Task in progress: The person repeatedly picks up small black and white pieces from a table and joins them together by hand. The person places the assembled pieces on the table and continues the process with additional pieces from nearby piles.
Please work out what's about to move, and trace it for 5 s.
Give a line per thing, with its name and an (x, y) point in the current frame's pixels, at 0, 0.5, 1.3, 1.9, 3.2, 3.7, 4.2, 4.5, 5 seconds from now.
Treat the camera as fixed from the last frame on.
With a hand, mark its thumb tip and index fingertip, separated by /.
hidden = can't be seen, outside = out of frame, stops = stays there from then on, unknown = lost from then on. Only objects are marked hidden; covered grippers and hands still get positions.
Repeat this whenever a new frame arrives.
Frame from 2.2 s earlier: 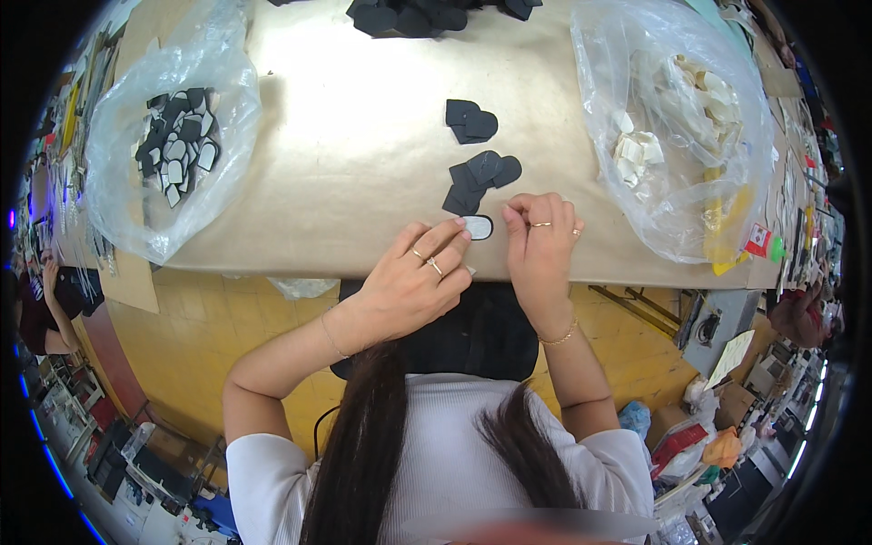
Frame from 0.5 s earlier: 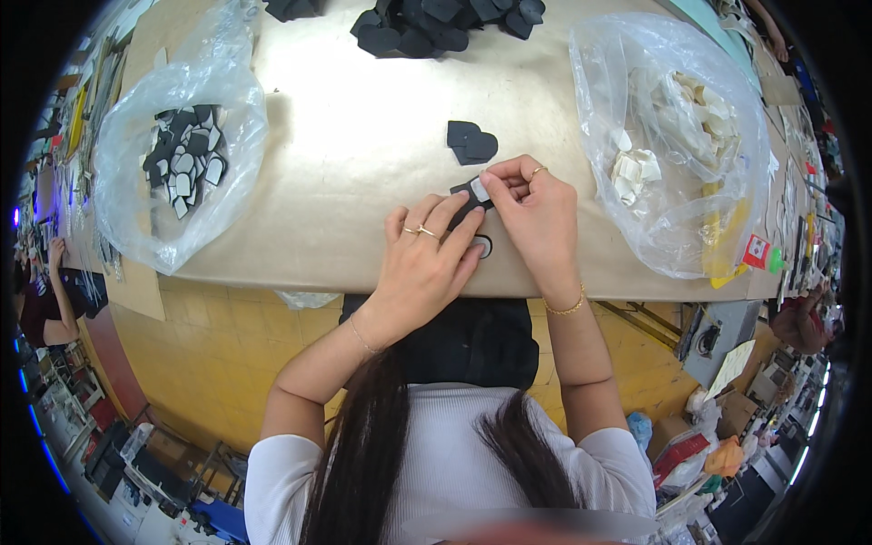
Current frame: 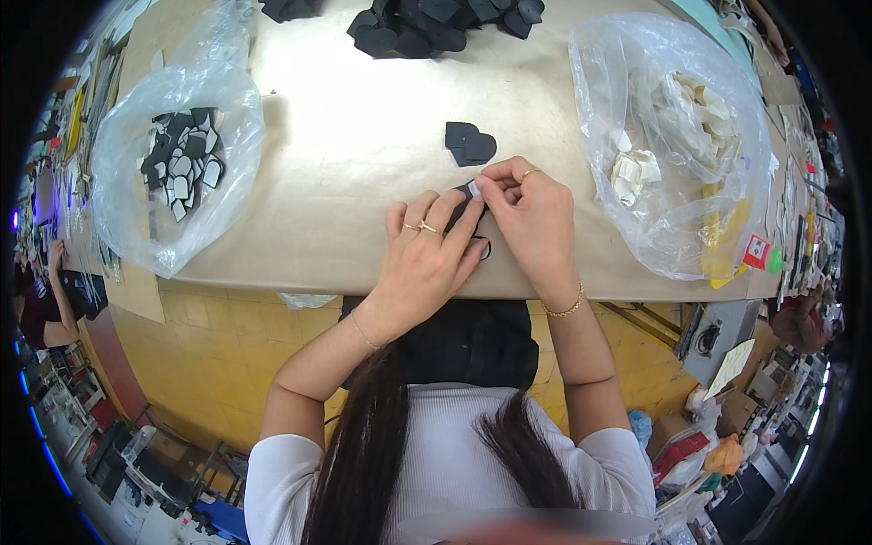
small white patch: (474, 188) (484, 186) (472, 221) (462, 247) hidden hidden hidden hidden hidden
black rounded tab: (466, 192) (483, 190) (488, 189) (463, 249) hidden hidden hidden hidden hidden
black rounded tab: (506, 191) (506, 191) (522, 205) stops
bunch of white patches: (634, 174) (634, 174) (634, 174) (634, 174) (634, 174) (608, 194) (491, 268) (465, 303) (429, 320)
small white patch: hidden hidden hidden hidden hidden (697, 208) (568, 222) (536, 250) (618, 225)
left hand: (476, 246)/(478, 204) (472, 243)/(478, 202) (485, 193)/(475, 181) (460, 258)/(466, 233) (655, 207)/(671, 154) (653, 176)/(655, 157) (570, 228)/(551, 244) (522, 266)/(516, 271) (460, 299)/(457, 297)
right hand: (483, 181)/(489, 179) (514, 164)/(526, 152) (527, 208)/(538, 191) (649, 179)/(657, 177) (690, 202)/(693, 200) (706, 218)/(703, 218) (584, 262)/(587, 255) (535, 280)/(567, 242) (622, 227)/(618, 229)

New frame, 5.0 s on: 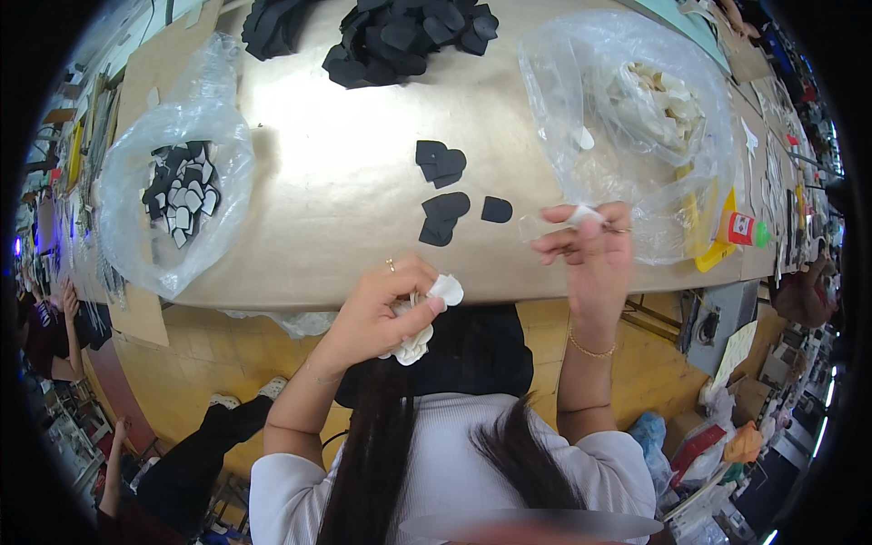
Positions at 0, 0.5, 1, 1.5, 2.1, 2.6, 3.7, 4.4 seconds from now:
black rounded tab: (496, 210) (496, 210) (496, 218) (485, 238) (483, 237) (487, 238) (422, 218) hidden
bunch of white patches: (416, 328) (441, 317) (473, 322) (488, 305) (490, 298) (489, 287) (430, 343) (361, 316)
small white patch: (585, 217) (518, 218) (522, 215) (489, 235) (487, 238) (486, 237) (426, 221) hidden
left hand: (440, 303)/(438, 302) (454, 304)/(450, 299) (485, 297)/(479, 290) (476, 323)/(470, 317) (475, 315)/(468, 306) (473, 303)/(467, 294) (451, 320)/(445, 321) (374, 272)/(384, 291)
right hand: (588, 217)/(586, 221) (521, 228)/(526, 216) (529, 214)/(529, 207) (494, 224)/(499, 231) (490, 228)/(497, 235) (499, 230)/(514, 226) (440, 223)/(441, 215) (369, 251)/(342, 233)

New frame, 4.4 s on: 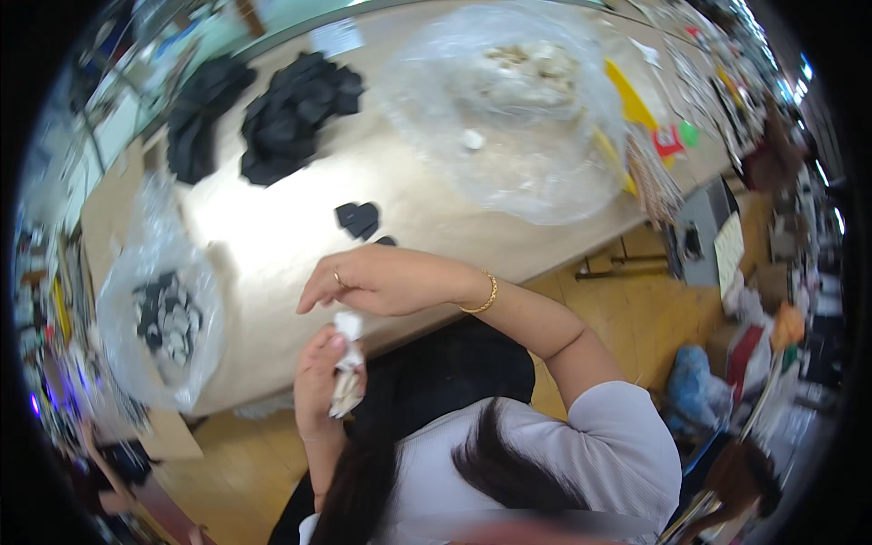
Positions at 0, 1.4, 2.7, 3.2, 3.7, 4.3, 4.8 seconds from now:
bunch of white patches: (347, 371) (380, 350) (385, 357) (400, 352) (408, 353) (411, 347) (410, 357)
small white patch: hidden (398, 298) (422, 250) (393, 248) stops
left hand: (342, 330)/(357, 343) (386, 297)/(387, 297) (378, 319)/(379, 321) (399, 315)/(395, 317) (411, 311)/(404, 314) (414, 309)/(404, 314) (411, 316)/(400, 317)
right hand: (325, 313)/(301, 307) (403, 291)/(386, 284) (421, 240)/(420, 236) (388, 237)/(396, 239) (391, 239)/(398, 241) (400, 237)/(404, 219) (405, 252)/(402, 233)

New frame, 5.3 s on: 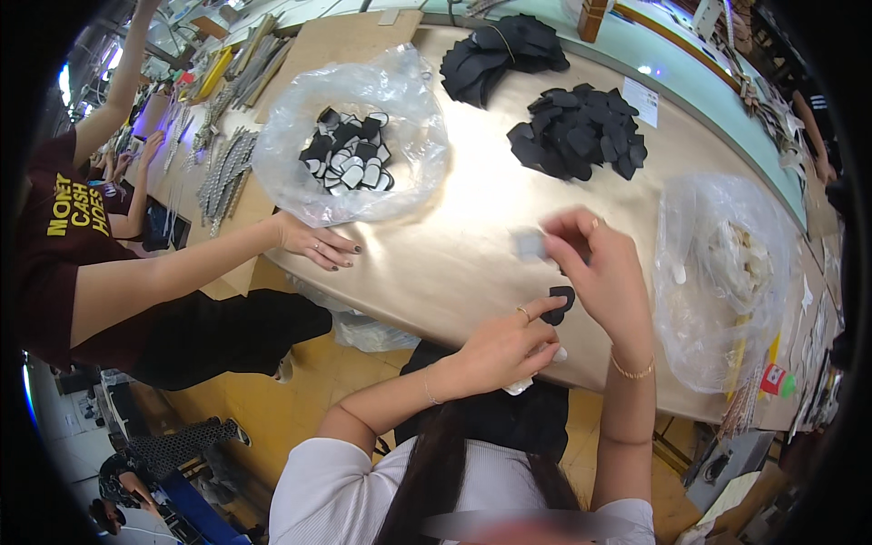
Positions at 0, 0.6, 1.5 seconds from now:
bunch of white patches: (522, 383) (489, 359) (486, 348)
small white patch: hidden (540, 342) (595, 323)
left hand: (551, 350)/(542, 346) (531, 310)/(536, 327) (515, 305)/(510, 313)
right hand: (556, 247)/(556, 233) (560, 335)/(547, 313) (599, 318)/(598, 298)

